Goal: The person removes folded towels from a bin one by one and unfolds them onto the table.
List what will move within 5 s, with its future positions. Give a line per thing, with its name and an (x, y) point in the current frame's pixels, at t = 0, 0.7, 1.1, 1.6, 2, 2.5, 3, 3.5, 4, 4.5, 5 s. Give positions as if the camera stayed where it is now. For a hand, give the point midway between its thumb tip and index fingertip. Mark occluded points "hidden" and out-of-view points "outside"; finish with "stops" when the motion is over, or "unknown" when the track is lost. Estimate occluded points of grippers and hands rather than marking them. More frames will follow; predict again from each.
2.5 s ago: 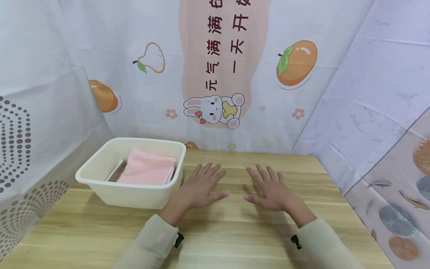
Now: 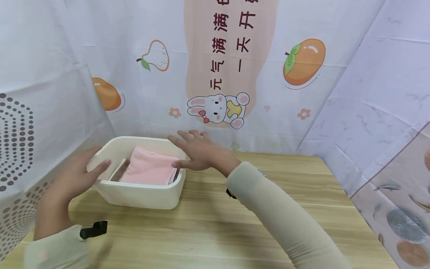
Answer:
pink towel: (150, 167) (150, 167) (150, 167) (150, 167) (150, 167) (141, 166) (141, 167) (138, 167) (134, 166) (128, 164) (136, 158)
left hand: (104, 155) (83, 165) (85, 167) stops
right hand: (166, 151) (150, 155) (138, 158) (140, 155) (145, 159) (145, 161) (147, 167) (147, 165) (139, 162) (133, 157) (139, 141)

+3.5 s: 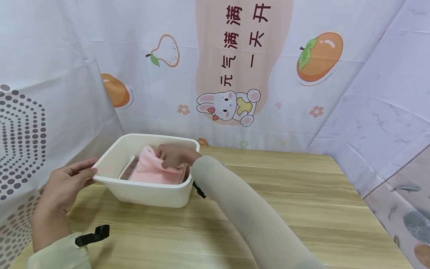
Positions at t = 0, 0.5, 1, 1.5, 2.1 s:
pink towel: (157, 168) (154, 167) (150, 166) (158, 159) (171, 132)
right hand: (157, 163) (150, 160) (144, 155) (150, 139) (169, 108)

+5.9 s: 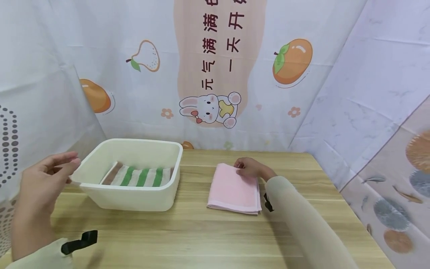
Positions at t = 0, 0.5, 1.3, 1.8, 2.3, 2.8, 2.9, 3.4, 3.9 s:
pink towel: (234, 189) (234, 189) (234, 189) (234, 189) (234, 189) (234, 189) (234, 189) (234, 189) (245, 190)
left hand: (75, 159) (121, 147) (191, 142) (218, 151) (221, 164) (216, 180) (216, 183) (220, 198) (231, 201)
right hand: (235, 171) (235, 171) (236, 172) (239, 172) (245, 174) (249, 175) (249, 177) (241, 196) (251, 199)

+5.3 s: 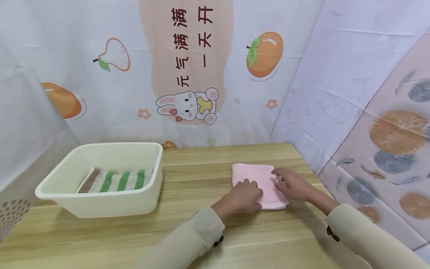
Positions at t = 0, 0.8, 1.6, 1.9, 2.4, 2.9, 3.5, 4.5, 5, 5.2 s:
pink towel: (257, 185) (257, 184) (258, 188) (256, 187) (248, 188) (243, 190) (244, 190) (246, 187) (238, 189) (233, 187)
left hand: (258, 207) (273, 206) (255, 176) (241, 170) (211, 175) (194, 205) (227, 203) (243, 205) (216, 172) (204, 162)
right hand: (273, 181) (282, 191) (277, 192) (275, 195) stops

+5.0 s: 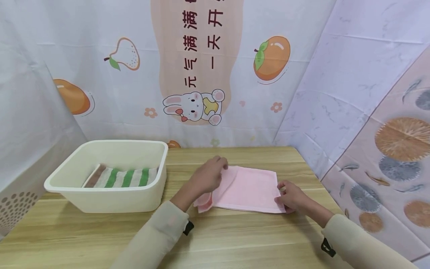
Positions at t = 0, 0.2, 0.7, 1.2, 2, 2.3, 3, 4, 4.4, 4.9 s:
pink towel: (242, 190) (236, 188) (236, 188) (236, 188) (234, 187) (232, 190) (233, 201) stops
left hand: (220, 172) (208, 162) (205, 167) (213, 177) (216, 195) (216, 200) (214, 215) (187, 226) (184, 230) (185, 221)
right hand: (277, 197) (277, 196) (276, 195) (265, 182) (247, 194) (248, 196) (254, 209) (269, 226) (276, 224) (281, 220)

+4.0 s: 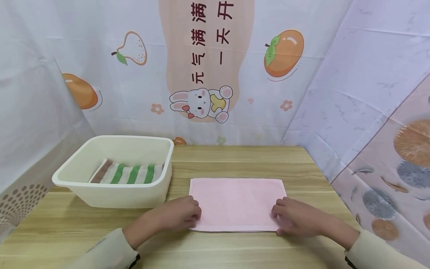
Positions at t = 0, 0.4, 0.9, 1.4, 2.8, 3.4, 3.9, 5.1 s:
pink towel: (237, 204) (238, 204) (238, 204) (239, 204) (239, 189) stops
left hand: (192, 226) (189, 229) (190, 221) (196, 196) (197, 145) (195, 140) (193, 138) (194, 143)
right hand: (276, 229) (284, 227) (288, 223) (286, 206) (272, 153) (271, 143) (267, 138) (263, 143)

